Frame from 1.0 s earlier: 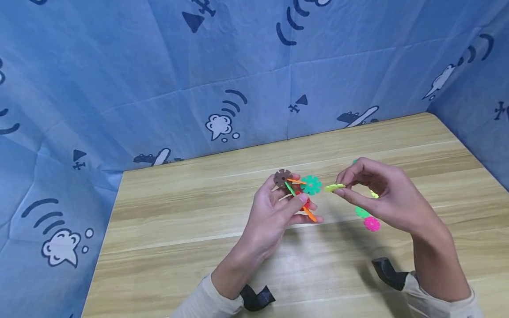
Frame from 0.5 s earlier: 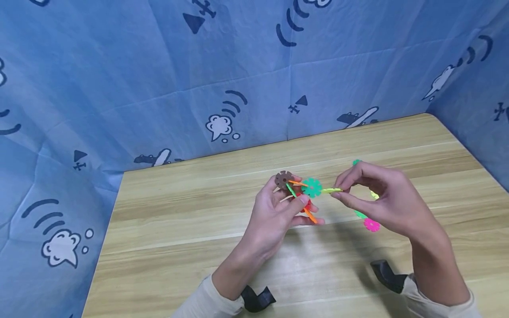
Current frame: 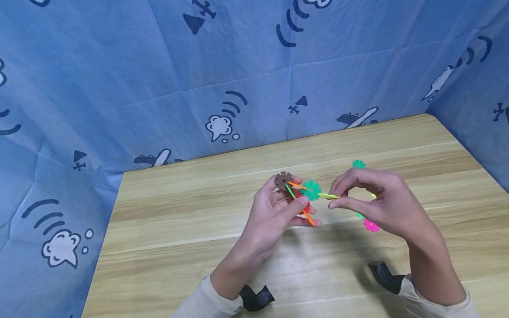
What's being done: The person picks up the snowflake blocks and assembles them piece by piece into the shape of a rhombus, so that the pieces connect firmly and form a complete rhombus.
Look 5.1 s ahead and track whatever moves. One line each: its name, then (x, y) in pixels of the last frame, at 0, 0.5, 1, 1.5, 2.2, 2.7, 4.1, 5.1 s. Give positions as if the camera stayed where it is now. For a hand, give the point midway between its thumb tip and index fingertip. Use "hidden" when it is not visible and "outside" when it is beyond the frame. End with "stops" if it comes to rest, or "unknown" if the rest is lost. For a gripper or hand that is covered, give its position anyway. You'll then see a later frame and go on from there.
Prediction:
yellow snowflake block: (328, 196) (330, 204) (328, 203) (326, 207) (319, 186) stops
light green snowflake block: (360, 216) (360, 216) (360, 216) (360, 216) (360, 216) (361, 209) (339, 191) (339, 189)
right hand: (343, 205) (342, 213) (342, 215) (341, 218) (350, 198) (365, 211) (346, 195) (349, 194)

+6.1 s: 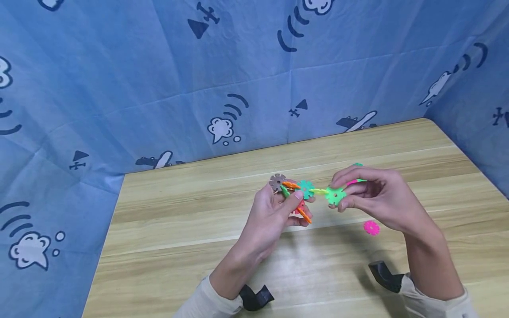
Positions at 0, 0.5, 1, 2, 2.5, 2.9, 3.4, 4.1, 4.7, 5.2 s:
multicolored snowflake block assembly: (294, 193) (293, 191) (291, 190) (294, 183) (295, 184) (296, 184) (294, 182) (293, 182) (295, 183) (291, 181)
yellow snowflake block: (319, 191) (318, 190) (316, 190) (314, 177) (315, 175) (316, 176) (313, 174) (311, 174) (312, 176) (308, 173)
light green snowflake block: (336, 196) (335, 194) (331, 195) (327, 180) (328, 178) (329, 177) (325, 176) (324, 176) (325, 177) (320, 177)
pink snowflake block: (371, 228) (371, 228) (371, 228) (371, 228) (369, 223) (354, 208) (344, 197) (333, 204) (324, 205) (318, 201)
left hand: (312, 191) (312, 190) (312, 190) (307, 183) (311, 185) (312, 186) (310, 183) (309, 181) (311, 183) (307, 180)
right hand: (343, 198) (343, 195) (338, 196) (370, 206) (381, 223) (362, 209) (351, 202) (346, 207) (337, 208) (329, 202)

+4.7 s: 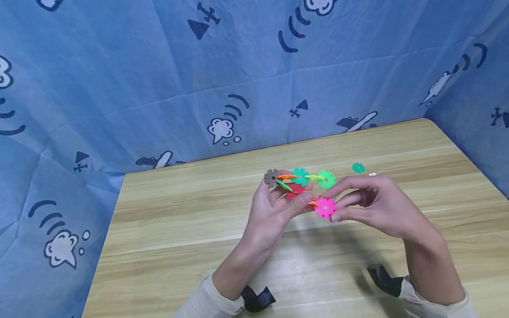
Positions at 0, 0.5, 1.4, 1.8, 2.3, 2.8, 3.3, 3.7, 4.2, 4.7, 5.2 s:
yellow snowflake block: (313, 178) (309, 175) (303, 166) (309, 170) (312, 172) (312, 172) (311, 174) (310, 176) (309, 176) (306, 178) (302, 179)
light green snowflake block: (326, 179) (321, 179) (315, 166) (322, 170) (326, 172) (325, 173) (325, 174) (325, 175) (321, 172) (317, 175) (312, 176)
pink snowflake block: (325, 208) (320, 205) (313, 199) (319, 203) (318, 207) (318, 208) (319, 208) (321, 209) (324, 208) (325, 216) (324, 215)
magenta snowflake block: (377, 190) (377, 190) (377, 190) (377, 190) (374, 194) (368, 187) (353, 178) (347, 183) (341, 177) (334, 180) (327, 180)
left hand: (312, 185) (308, 182) (300, 176) (305, 178) (307, 179) (307, 180) (307, 183) (308, 185) (308, 189) (316, 182) (315, 185)
right hand: (338, 209) (330, 204) (362, 184) (375, 181) (384, 198) (373, 192) (363, 182) (357, 190) (349, 184) (343, 189) (333, 189)

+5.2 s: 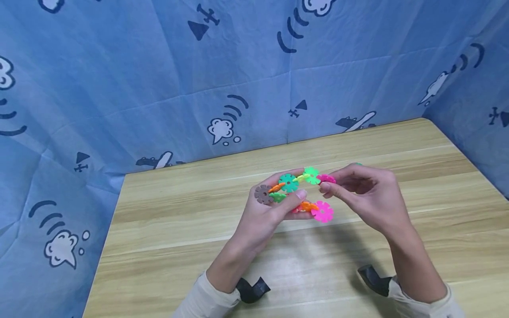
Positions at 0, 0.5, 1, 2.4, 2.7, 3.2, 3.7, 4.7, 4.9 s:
multicolored snowflake block assembly: (292, 192) (284, 182) (286, 184) (290, 186) stops
yellow snowflake block: (301, 178) (289, 168) (292, 170) (296, 172) (296, 172) (296, 172) (296, 173) stops
light green snowflake block: (311, 175) (299, 164) (303, 167) (306, 169) (306, 168) (305, 169) (306, 170) stops
pink snowflake block: (322, 212) (315, 196) (316, 197) (319, 199) stops
magenta snowflake block: (326, 178) (314, 169) (317, 172) (321, 175) (321, 175) (320, 176) (321, 177) stops
yellow snowflake block: (371, 199) (371, 199) (371, 199) (356, 193) (354, 188) (351, 183) (345, 182) (338, 188) (334, 192)
left hand: (314, 183) (303, 172) (307, 176) (310, 176) (310, 176) (310, 177) stops
right hand: (332, 187) (347, 178) (366, 188) (368, 195) (366, 190) (363, 184) (358, 183) (354, 190) (351, 194)

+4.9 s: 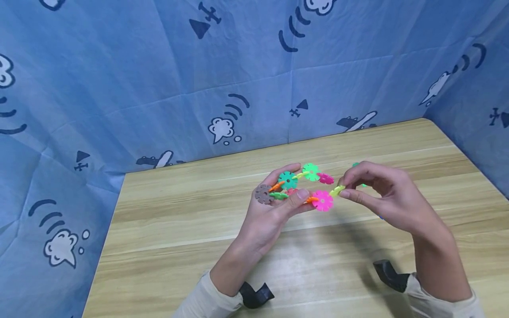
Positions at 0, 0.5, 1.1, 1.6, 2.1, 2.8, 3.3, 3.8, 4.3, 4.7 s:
yellow snowflake block: (336, 192) (335, 196) (332, 196) (328, 195) (326, 188) (327, 190) (328, 189) stops
blue snowflake block: (384, 214) (384, 214) (384, 214) (384, 214) (384, 214) (384, 214) (381, 210) (378, 206) (372, 201) (365, 195)
right hand: (352, 194) (348, 197) (348, 198) (345, 196) (357, 183) (379, 198) unknown

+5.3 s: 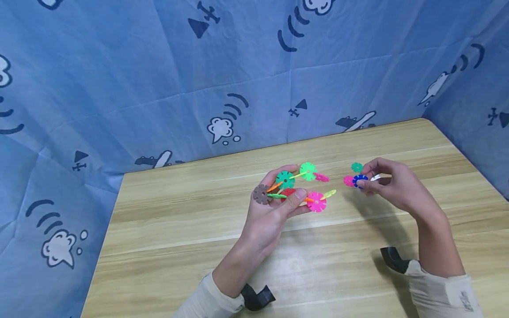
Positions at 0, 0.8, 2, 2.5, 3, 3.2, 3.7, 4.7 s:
magenta snowflake block: (321, 178) (322, 178) (322, 170) (321, 167) (323, 169) (323, 170) stops
blue snowflake block: (360, 181) (347, 180) (336, 174) (333, 170) (332, 172) stops
right hand: (368, 181) (355, 181) (345, 177) (342, 174) (340, 175) (339, 175) (337, 175) (345, 168)

